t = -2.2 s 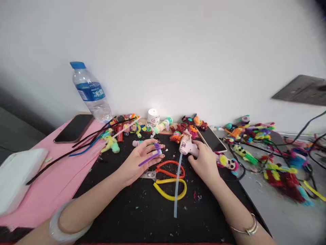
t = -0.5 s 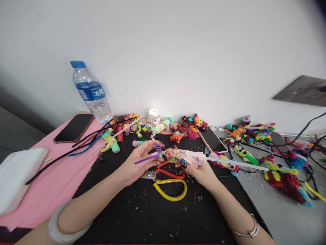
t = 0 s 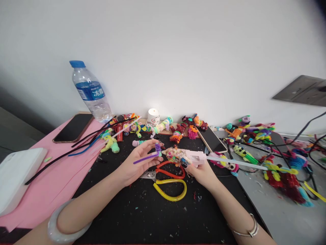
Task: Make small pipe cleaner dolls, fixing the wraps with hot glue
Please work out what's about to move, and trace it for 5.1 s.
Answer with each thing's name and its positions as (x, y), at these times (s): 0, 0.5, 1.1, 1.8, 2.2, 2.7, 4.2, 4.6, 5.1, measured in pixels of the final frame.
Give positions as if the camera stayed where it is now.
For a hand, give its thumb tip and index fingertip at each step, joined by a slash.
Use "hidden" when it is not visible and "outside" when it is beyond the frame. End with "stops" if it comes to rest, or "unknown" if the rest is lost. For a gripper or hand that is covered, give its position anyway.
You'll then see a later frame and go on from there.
pink hot glue gun: (188, 157) (187, 154) (187, 145) stops
purple pipe cleaner doll: (158, 149) (157, 148) (160, 153) (164, 160) (163, 160) (162, 160) (166, 164) (165, 161) (164, 161)
left hand: (157, 154)/(158, 142) (156, 153)/(157, 140) (160, 156)/(163, 146) (161, 163)/(169, 155) (160, 164)/(167, 156) (163, 166)/(165, 156) (163, 167)/(171, 158) (163, 165)/(171, 155) (164, 165)/(167, 158)
right hand: (181, 164)/(176, 152) (184, 160)/(178, 153) (189, 157)/(187, 141) (171, 173)/(164, 172) (170, 173)/(165, 172) (175, 170)/(173, 170) (173, 167)/(172, 172) (174, 167)/(171, 168) (176, 169)/(172, 169)

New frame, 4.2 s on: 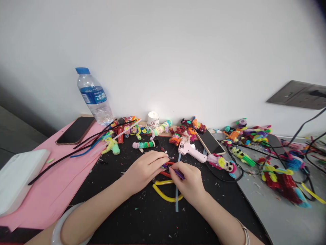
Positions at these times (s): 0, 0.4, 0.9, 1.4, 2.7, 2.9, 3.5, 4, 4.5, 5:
purple pipe cleaner doll: (165, 165) (164, 162) (163, 162) (165, 164) (168, 161) (168, 159) (166, 161) (166, 163) (161, 152) (161, 150)
left hand: (162, 168)/(170, 159) (162, 166)/(170, 156) (163, 166)/(166, 159) (165, 170)/(166, 160) (169, 172)/(168, 156) (168, 166)/(169, 151) (165, 166)/(168, 157) (165, 166)/(168, 159) (163, 159)/(162, 145) (162, 155)/(161, 144)
right hand: (172, 168)/(171, 173) (172, 168)/(170, 169) (175, 169)/(170, 170) (176, 165)/(174, 170) (173, 168)/(174, 179) (176, 164)/(175, 172) (173, 167)/(168, 165) (172, 168)/(169, 173) (189, 157)/(185, 146) (193, 155)/(193, 143)

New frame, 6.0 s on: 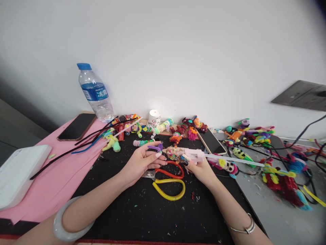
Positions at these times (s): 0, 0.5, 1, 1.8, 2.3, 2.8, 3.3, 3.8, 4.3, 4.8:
pink hot glue gun: (186, 154) (186, 154) (186, 154) (184, 155) (185, 155) (184, 155) (181, 157) (183, 156) (180, 158) (188, 143)
left hand: (160, 154)/(160, 143) (160, 153)/(161, 144) (161, 151)/(162, 145) (159, 149)/(161, 145) (160, 150)/(162, 147) (157, 147)/(160, 146) (158, 149)/(161, 147) (158, 148)/(160, 149) (158, 149)/(160, 147) (156, 146)/(158, 142)
right hand: (182, 161)/(177, 153) (182, 160)/(177, 151) (182, 160)/(178, 152) (182, 162)/(177, 155) (182, 162)/(177, 154) (181, 162)/(176, 154) (179, 164)/(174, 159) (180, 163)/(175, 157) (179, 165)/(176, 165) (192, 152)/(194, 139)

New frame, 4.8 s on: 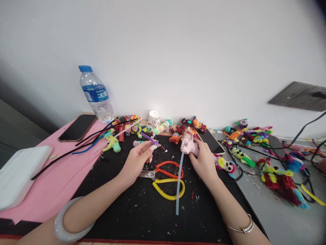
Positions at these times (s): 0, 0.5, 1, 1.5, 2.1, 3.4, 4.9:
purple pipe cleaner doll: (156, 144) (166, 157) stops
left hand: (156, 146)/(157, 142) (163, 162)/(168, 151) (165, 168)/(169, 157) (165, 166)/(165, 155) (166, 166)/(163, 154) (162, 163)/(165, 153) (164, 163)/(168, 152)
right hand: (192, 152)/(193, 139) (175, 171)/(174, 154) (175, 169)/(168, 169) (178, 164)/(175, 166) (172, 168)/(171, 177) (175, 168)/(173, 172) (175, 166)/(175, 172)

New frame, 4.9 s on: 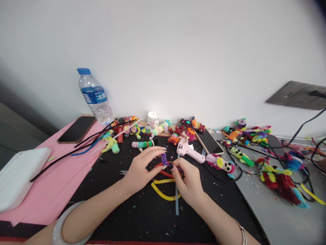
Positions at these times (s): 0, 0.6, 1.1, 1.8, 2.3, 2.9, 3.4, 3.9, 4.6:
purple pipe cleaner doll: (164, 159) (163, 160) (162, 160) (163, 161) (164, 159) (166, 157) (164, 157) (165, 159) (161, 150)
left hand: (162, 163)/(166, 152) (160, 163)/(169, 153) (160, 163)/(166, 154) (163, 166)/(167, 155) (161, 164)/(166, 153) (164, 162)/(167, 150) (163, 162)/(166, 153) (163, 163)/(166, 155) (160, 155)/(160, 143)
right hand: (174, 166)/(173, 172) (170, 169)/(168, 172) (171, 169)/(169, 172) (173, 165)/(173, 170) (171, 166)/(169, 166) (174, 163)/(171, 164) (173, 165)/(170, 166) (170, 168)/(169, 173) (189, 156)/(186, 145)

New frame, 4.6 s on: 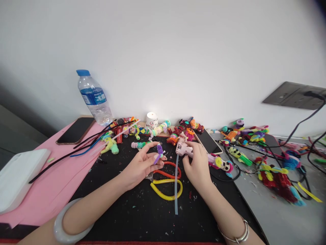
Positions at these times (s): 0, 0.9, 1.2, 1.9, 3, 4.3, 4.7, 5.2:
pink hot glue gun: (184, 148) (185, 145) (187, 145) (185, 152) (182, 156) (184, 153) (190, 141) (181, 143)
left hand: (159, 155)/(159, 143) (152, 148)/(152, 143) (152, 148)/(151, 144) (150, 148)/(149, 143) (151, 150)/(151, 146) (152, 152)/(152, 147) (151, 150)/(151, 146) (153, 152)/(154, 147)
right hand: (188, 156)/(185, 145) (189, 154)/(189, 142) (185, 153)/(184, 146) (181, 159)/(176, 152) (179, 162)/(173, 156) (180, 160)/(175, 152) (189, 150)/(190, 138) (177, 161)/(176, 151)

